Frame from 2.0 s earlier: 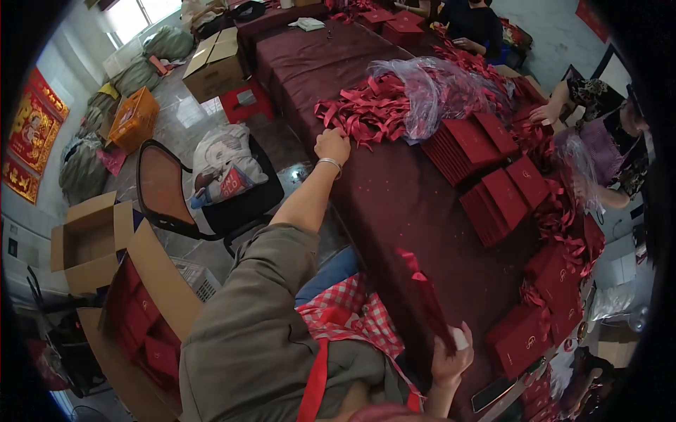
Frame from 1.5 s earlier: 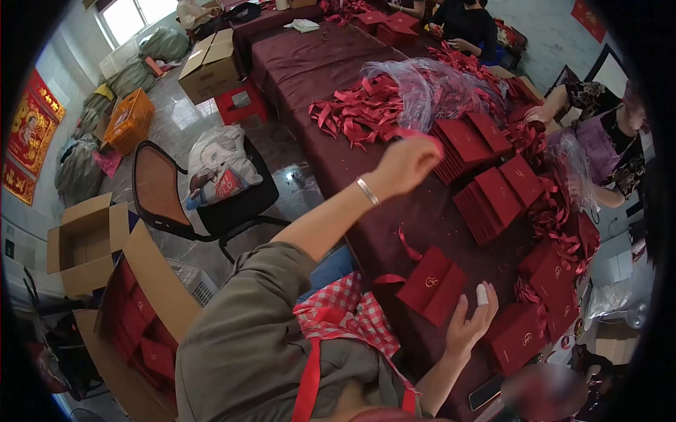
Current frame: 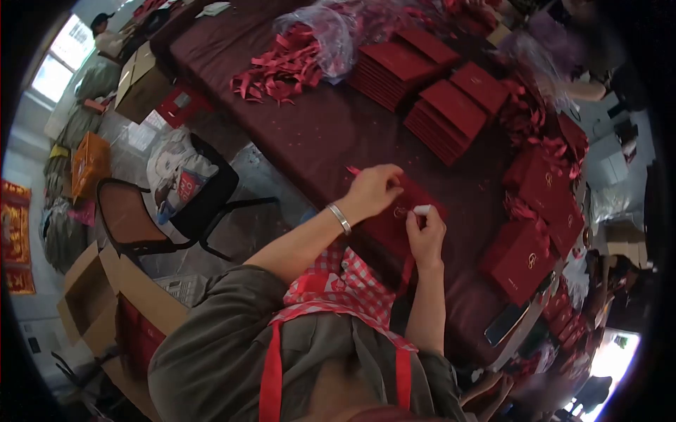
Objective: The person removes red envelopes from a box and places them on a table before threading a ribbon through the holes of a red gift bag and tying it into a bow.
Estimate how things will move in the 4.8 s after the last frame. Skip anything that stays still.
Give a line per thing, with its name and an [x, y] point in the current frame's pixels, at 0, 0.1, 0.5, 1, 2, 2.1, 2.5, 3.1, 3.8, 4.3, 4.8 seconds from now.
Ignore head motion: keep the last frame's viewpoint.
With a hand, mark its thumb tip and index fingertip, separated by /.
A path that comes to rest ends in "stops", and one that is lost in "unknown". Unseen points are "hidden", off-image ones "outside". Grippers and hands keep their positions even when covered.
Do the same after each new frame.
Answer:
red gift bag with gold logo: [405, 218] [403, 216] [403, 215] [404, 221] [398, 228] [398, 226] [399, 222] [400, 223] [396, 231] [399, 231] [413, 222]
red satin ribbon: [408, 269] [407, 270] [405, 269] [407, 272] [411, 254] [410, 252] [407, 250] [399, 258] [399, 261] [396, 228] [406, 201]
left hand: [400, 192]/[399, 176] [404, 191]/[402, 175] [401, 195]/[397, 182] [403, 202]/[405, 197] [403, 203]/[409, 194] [403, 203]/[408, 194] [401, 200]/[405, 191] [403, 201]/[406, 186] [401, 200]/[403, 197] [366, 157]/[366, 149] [405, 254]/[401, 238]
right hand: [409, 213]/[414, 211] [410, 216]/[415, 215] [413, 212]/[417, 212] [418, 218]/[420, 210] [411, 197]/[414, 195] [410, 195]/[414, 192] [407, 191]/[409, 187] [408, 199]/[412, 195] [414, 204]/[416, 201] [418, 204]/[418, 197] [417, 203]/[419, 196]

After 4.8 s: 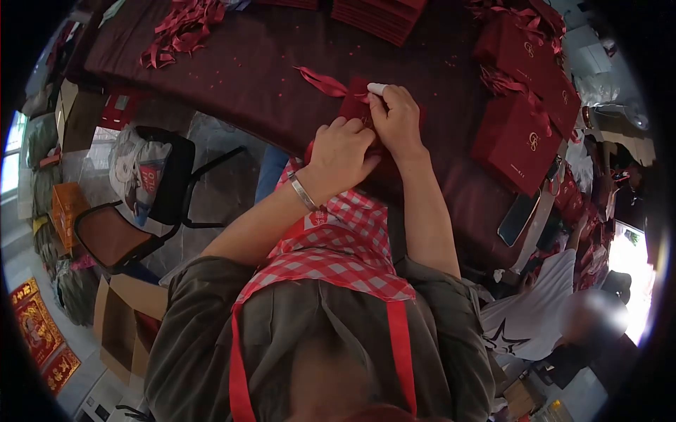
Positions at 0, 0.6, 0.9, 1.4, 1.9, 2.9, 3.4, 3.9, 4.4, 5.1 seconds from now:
red satin ribbon: [357, 96] [365, 113] [382, 116] [383, 112] [386, 109] [387, 109] [386, 108] [379, 106] [379, 92] [378, 89]
left hand: [376, 158]/[365, 140] [330, 164]/[329, 152] [344, 160]/[339, 154] [327, 145]/[327, 134] [341, 145]/[342, 136] [341, 149]/[344, 141] [342, 149]/[341, 135] [341, 152]/[343, 137] [337, 138]/[343, 120] [340, 127]/[342, 118]
right hand: [372, 95]/[372, 87] [368, 105]/[375, 89] [345, 166]/[351, 144] [362, 152]/[365, 147] [362, 153]/[366, 146] [361, 147]/[364, 144] [361, 141]/[364, 140] [355, 145]/[356, 139] [362, 135]/[364, 128] [362, 129]/[362, 121]

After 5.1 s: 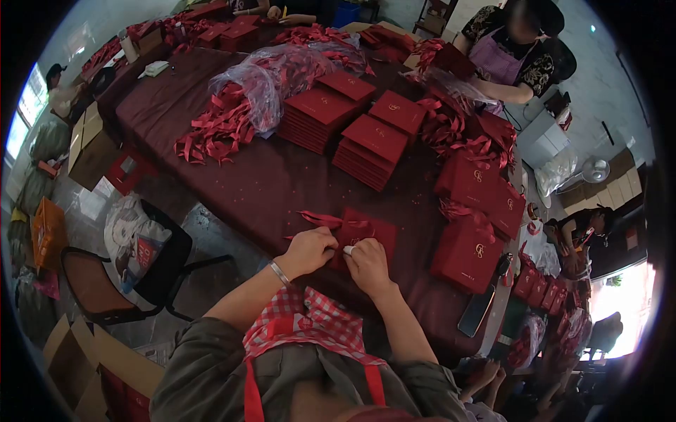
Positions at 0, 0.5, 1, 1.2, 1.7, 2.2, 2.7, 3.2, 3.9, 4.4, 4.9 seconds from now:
red gift bag with gold logo: [364, 242] [362, 240] [361, 239] [361, 239] [361, 241] [361, 240] [361, 242] [362, 245] [389, 226] [402, 228] [403, 228]
red satin ribbon: [361, 226] [325, 244] [318, 243] [319, 243] [319, 244] [318, 244] [318, 244] [338, 237] [375, 197] [406, 204] [408, 204]
left hand: [331, 253]/[334, 247] [307, 238]/[305, 236] [286, 231]/[284, 229] [287, 229]/[284, 226] [277, 232]/[275, 229] [280, 220]/[281, 211] [322, 237]/[324, 215] [320, 237]/[323, 216] [245, 186]/[245, 181] [245, 136]/[242, 134] [369, 253]/[369, 253]
right hand: [348, 256]/[349, 250] [346, 256]/[350, 242] [346, 258]/[346, 245] [347, 258]/[346, 243] [355, 251]/[358, 235] [338, 257]/[342, 238] [340, 258]/[347, 237] [340, 289]/[356, 251] [393, 247]/[408, 231] [375, 255]/[389, 238] [370, 261]/[376, 248]

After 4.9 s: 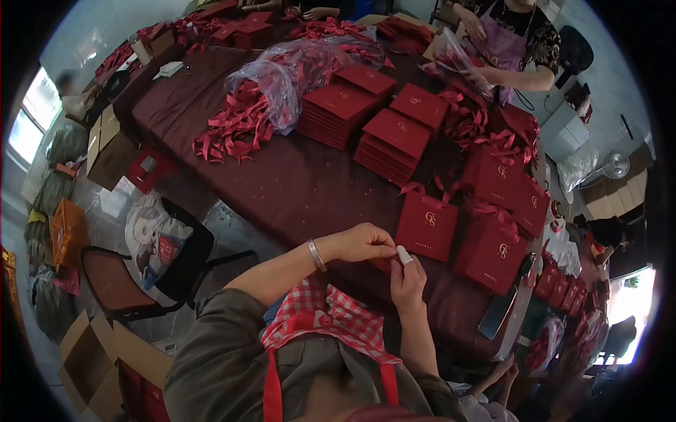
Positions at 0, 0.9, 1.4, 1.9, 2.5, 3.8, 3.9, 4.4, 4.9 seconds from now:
red satin ribbon: [380, 264] [379, 258] [384, 263] [377, 263] [369, 262] [352, 270] [353, 269] [363, 267] [371, 264]
red gift bag with gold logo: [397, 132] [400, 136] [342, 215] [343, 224] [351, 245] [354, 245] [354, 244] [357, 244] [353, 248]
left hand: [390, 253]/[391, 252] [372, 137]/[376, 129] [339, 231]/[338, 212] [347, 215]/[333, 189] [342, 222]/[346, 218] [343, 226]/[345, 213] stops
right hand: [392, 261]/[398, 248] [401, 264]/[403, 255] [405, 263]/[406, 259] [391, 263]/[393, 260] [363, 236]/[365, 233] [351, 219]/[356, 224] [348, 219]/[354, 222] [348, 220]/[354, 223] [350, 217]/[348, 227]

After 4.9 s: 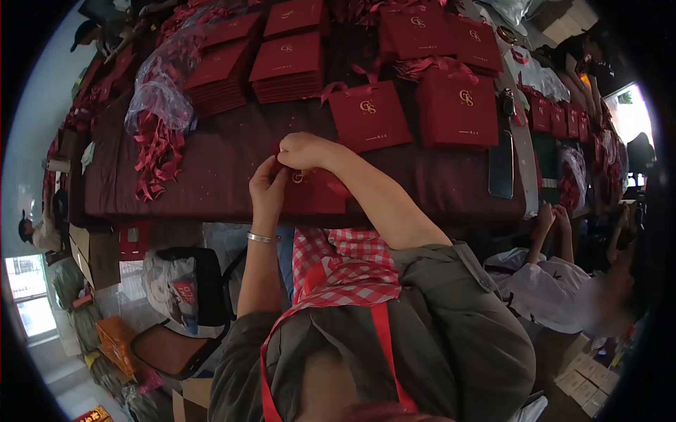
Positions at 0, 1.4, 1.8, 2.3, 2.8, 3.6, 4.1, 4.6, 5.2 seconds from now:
red satin ribbon: [336, 187] [305, 166] [340, 152] [339, 132] [343, 119] [340, 157] [286, 160] [290, 160] [290, 155]
red gift bag with gold logo: [312, 183] [273, 154] [300, 168] [305, 170] [306, 170] [304, 168] stops
left hand: [284, 169]/[278, 156] [234, 149]/[234, 151] [265, 152]/[262, 155] [269, 157]/[267, 161] [271, 158]/[270, 160] [274, 159]/[270, 161] [268, 159]/[263, 161] [246, 164]/[242, 166] [284, 186]/[281, 179]
right hand: [284, 158]/[291, 167] [357, 181]/[348, 172] [367, 180]/[349, 168] [410, 103]/[401, 97] [416, 74]/[413, 67] [290, 181]/[296, 175] [288, 164]/[289, 161] [284, 162]/[290, 159] [290, 151]/[297, 155]

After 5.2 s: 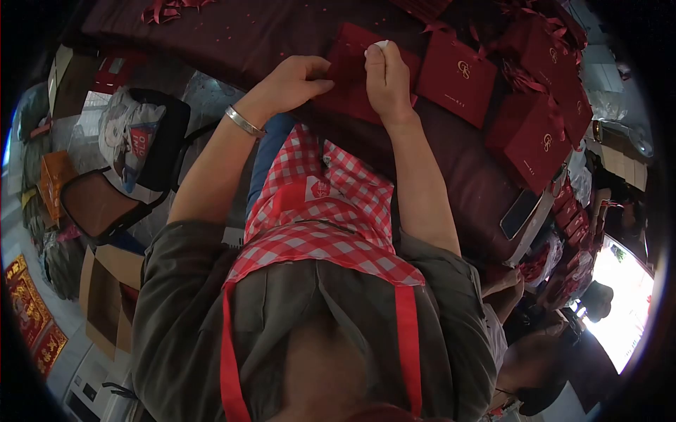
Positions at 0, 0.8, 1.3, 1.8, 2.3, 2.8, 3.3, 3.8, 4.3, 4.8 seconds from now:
red satin ribbon: [364, 52] [407, 82] [403, 79] [403, 76] [404, 76] [414, 79] [416, 80] [414, 79] [417, 82] [368, 92]
red gift bag with gold logo: [362, 74] [363, 79] [365, 85] [368, 82] [370, 81] [380, 76] [387, 77] [387, 79] [381, 75] [381, 71]
left hand: [332, 78]/[330, 69] [322, 97]/[319, 96] [325, 94]/[329, 99] [328, 93]/[333, 95] [331, 94]/[336, 94] [339, 99]/[344, 92] [331, 97]/[343, 85] [332, 96]/[337, 89] [333, 96]/[338, 90] [309, 79]/[306, 73]
right hand: [370, 47]/[370, 56] [359, 78]/[364, 79] [348, 96]/[353, 95] [357, 97]/[361, 96] [354, 101]/[358, 100] [350, 96]/[358, 95] [371, 102]/[365, 96] [367, 105]/[362, 100] [353, 98]/[358, 98] [371, 104]/[383, 77]

